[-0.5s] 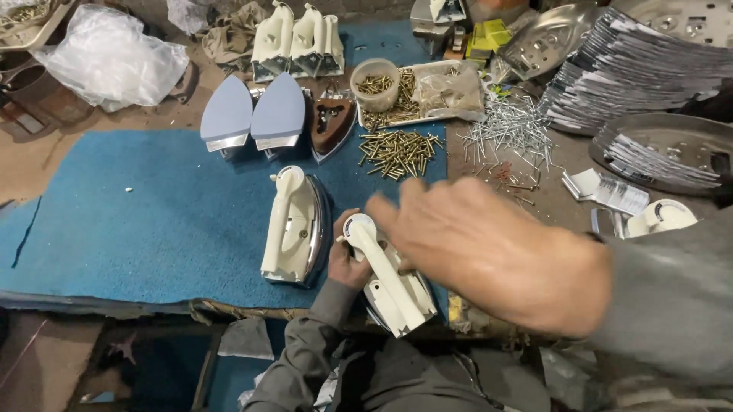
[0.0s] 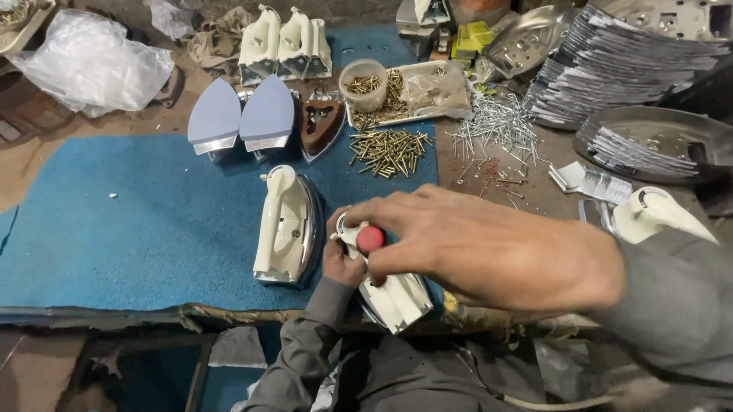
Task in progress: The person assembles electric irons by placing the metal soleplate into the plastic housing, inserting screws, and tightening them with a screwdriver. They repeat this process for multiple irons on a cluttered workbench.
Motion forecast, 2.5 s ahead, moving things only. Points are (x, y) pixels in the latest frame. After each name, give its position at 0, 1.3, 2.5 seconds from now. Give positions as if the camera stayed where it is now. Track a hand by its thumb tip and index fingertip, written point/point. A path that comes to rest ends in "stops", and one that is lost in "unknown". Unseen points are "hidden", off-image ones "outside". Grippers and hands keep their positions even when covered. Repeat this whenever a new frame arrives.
black screwdriver with red cap: (371, 239) (429, 229) (429, 229)
right hand: (383, 251)/(389, 266) (419, 264)/(418, 244) (440, 246)/(441, 245)

